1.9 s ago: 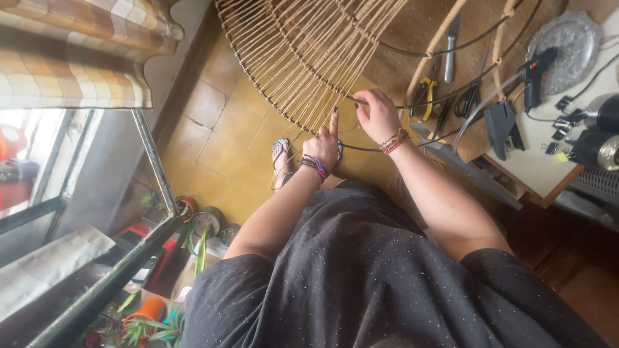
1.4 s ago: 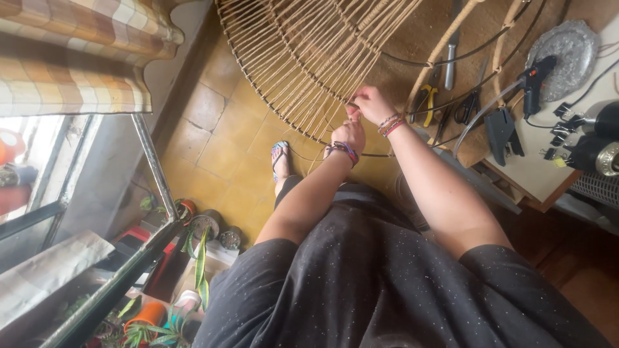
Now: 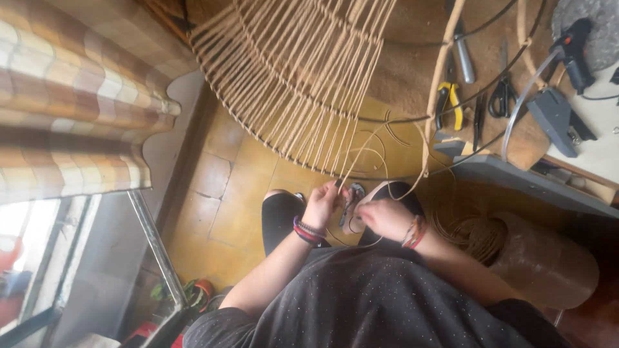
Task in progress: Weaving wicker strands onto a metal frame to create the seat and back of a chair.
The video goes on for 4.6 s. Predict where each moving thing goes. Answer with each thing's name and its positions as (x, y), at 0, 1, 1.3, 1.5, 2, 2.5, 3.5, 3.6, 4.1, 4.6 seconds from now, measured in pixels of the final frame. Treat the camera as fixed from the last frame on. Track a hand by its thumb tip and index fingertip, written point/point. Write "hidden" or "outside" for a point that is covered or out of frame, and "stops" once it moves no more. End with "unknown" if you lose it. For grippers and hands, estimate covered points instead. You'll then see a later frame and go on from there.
long tan wicker strand: (366, 159) (348, 193) (366, 201) (346, 193) (357, 182) (358, 188) (344, 194) (356, 200) (342, 185) (348, 185)
left hand: (338, 182)/(349, 193) (333, 195)/(347, 199) (344, 205)/(340, 200) (336, 197)/(344, 208) (341, 194)/(343, 209) (341, 196)/(342, 204) (336, 189)/(345, 194) (335, 189)/(345, 195) (341, 181)/(345, 194) (334, 191)/(338, 187)
right hand: (359, 214)/(359, 215) (354, 249)/(359, 252) (389, 161)/(376, 171) (353, 232)/(355, 237) (353, 209)/(348, 204) (379, 150)/(367, 146) (360, 233)/(358, 233) (363, 218)/(357, 214) (348, 178)/(349, 190) (362, 181)/(356, 182)

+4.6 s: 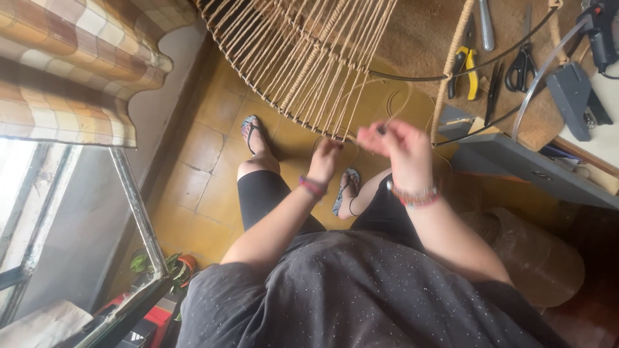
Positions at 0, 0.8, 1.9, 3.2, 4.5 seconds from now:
long tan wicker strand: (356, 138) (342, 175) (343, 163) (332, 165) (339, 161)
left hand: (337, 149)/(342, 145) (341, 175)/(330, 187) (336, 180)/(322, 184) (320, 179)/(325, 185) (335, 171)/(346, 178)
right hand: (377, 125)/(369, 127) (351, 189)/(343, 178) (375, 160)/(359, 150) (381, 163)/(360, 160) (342, 141)/(344, 137)

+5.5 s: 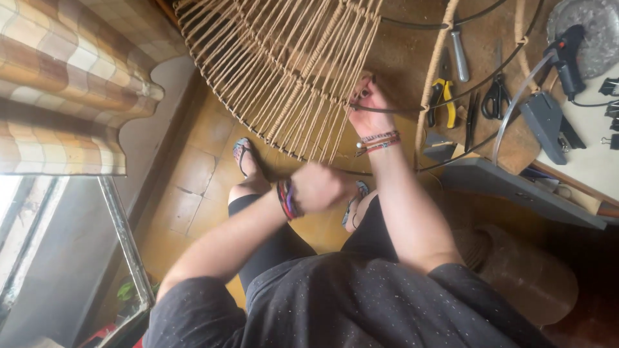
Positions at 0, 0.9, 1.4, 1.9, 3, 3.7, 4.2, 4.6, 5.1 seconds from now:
long tan wicker strand: (340, 140) (363, 169) (340, 179) (345, 181) (364, 200) (341, 179) (363, 150) (337, 143) (350, 109)
left hand: (350, 188)/(336, 194) (339, 206)/(334, 217) (331, 182)/(342, 189) (336, 186)/(342, 195) (330, 188)/(321, 180) (324, 190)/(323, 165) (344, 177)/(337, 144) (350, 165)/(335, 135) (389, 120)/(380, 119)
right hand: (372, 77)/(367, 75) (381, 104)/(366, 119) (342, 225)/(344, 226) (345, 228)/(351, 233) (389, 182)/(366, 188) (353, 216)/(351, 218) (380, 115)/(373, 108) (376, 182)/(365, 174) (347, 95)/(348, 98)

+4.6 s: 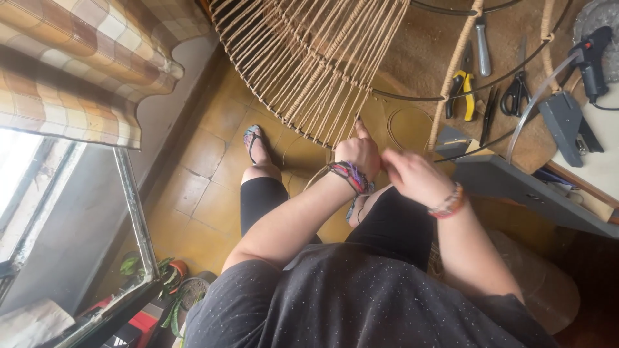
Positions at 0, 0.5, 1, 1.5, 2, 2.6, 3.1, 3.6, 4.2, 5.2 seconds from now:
long tan wicker strand: (356, 130) (372, 99) (386, 73) (401, 35) (414, 26) (414, 24) (413, 21) (423, 9) stops
left hand: (368, 154)/(355, 123) (410, 113)/(400, 111) (276, 73)/(276, 69) outside outside (219, 17)/outside (231, 30)/(204, 10) (243, 40)/(222, 37) (266, 60)/(238, 54) outside
right hand: (394, 171)/(383, 163) (371, 83)/(371, 87) (390, 52)/(385, 57) (403, 24)/(394, 33) (403, 22)/(398, 29) (404, 21)/(395, 29) (403, 20)/(393, 29) (415, 1)/(403, 23) (414, 1)/(401, 22) (416, 8)/(405, 25)

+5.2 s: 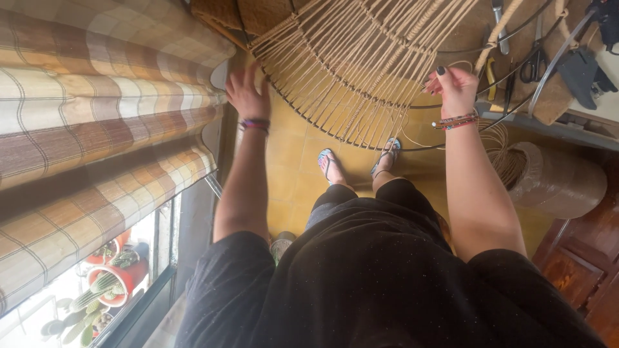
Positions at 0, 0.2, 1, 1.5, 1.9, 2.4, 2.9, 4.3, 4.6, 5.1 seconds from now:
long tan wicker strand: (446, 67) (445, 66) (446, 67) (445, 68) (446, 68) (445, 69) (445, 69) (438, 85) stops
left hand: (265, 75)/(257, 59) (238, 76)/(253, 43) (275, 96)/(268, 77) (275, 115)/(284, 89) (288, 125)/(301, 102) (292, 131)/(305, 107) (318, 128)/(311, 112) (369, 141)/(354, 137) (393, 145)/(362, 137) (397, 142)/(364, 138)

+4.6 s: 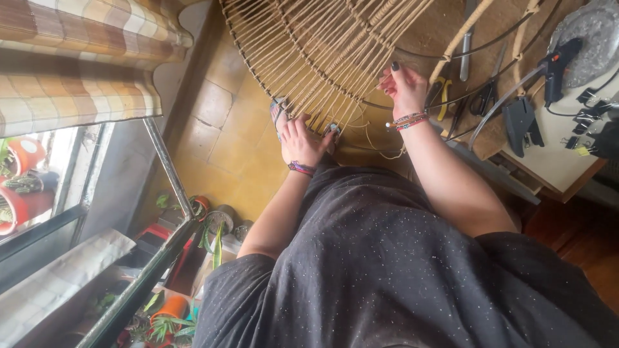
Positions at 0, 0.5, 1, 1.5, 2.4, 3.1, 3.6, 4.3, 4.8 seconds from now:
long tan wicker strand: (389, 79) (390, 80) (391, 81) (396, 53) (400, 83) (364, 162) (371, 131) (378, 116) (414, 99)
left hand: (334, 132)/(306, 115) (339, 131)/(309, 117) (335, 132)/(308, 118) (361, 72)/(362, 75) (386, 88)/(383, 98) (364, 122)/(376, 119) (370, 116)/(368, 113) (357, 110)/(364, 119) (358, 120)/(348, 117)
right hand: (393, 64)/(388, 69) (395, 62)/(388, 68) (394, 65)/(389, 70) (418, 29)/(420, 30) (431, 51)/(414, 60) (378, 160)/(371, 162) (375, 158)/(370, 147) (392, 127)/(388, 113) (453, 75)/(431, 79)

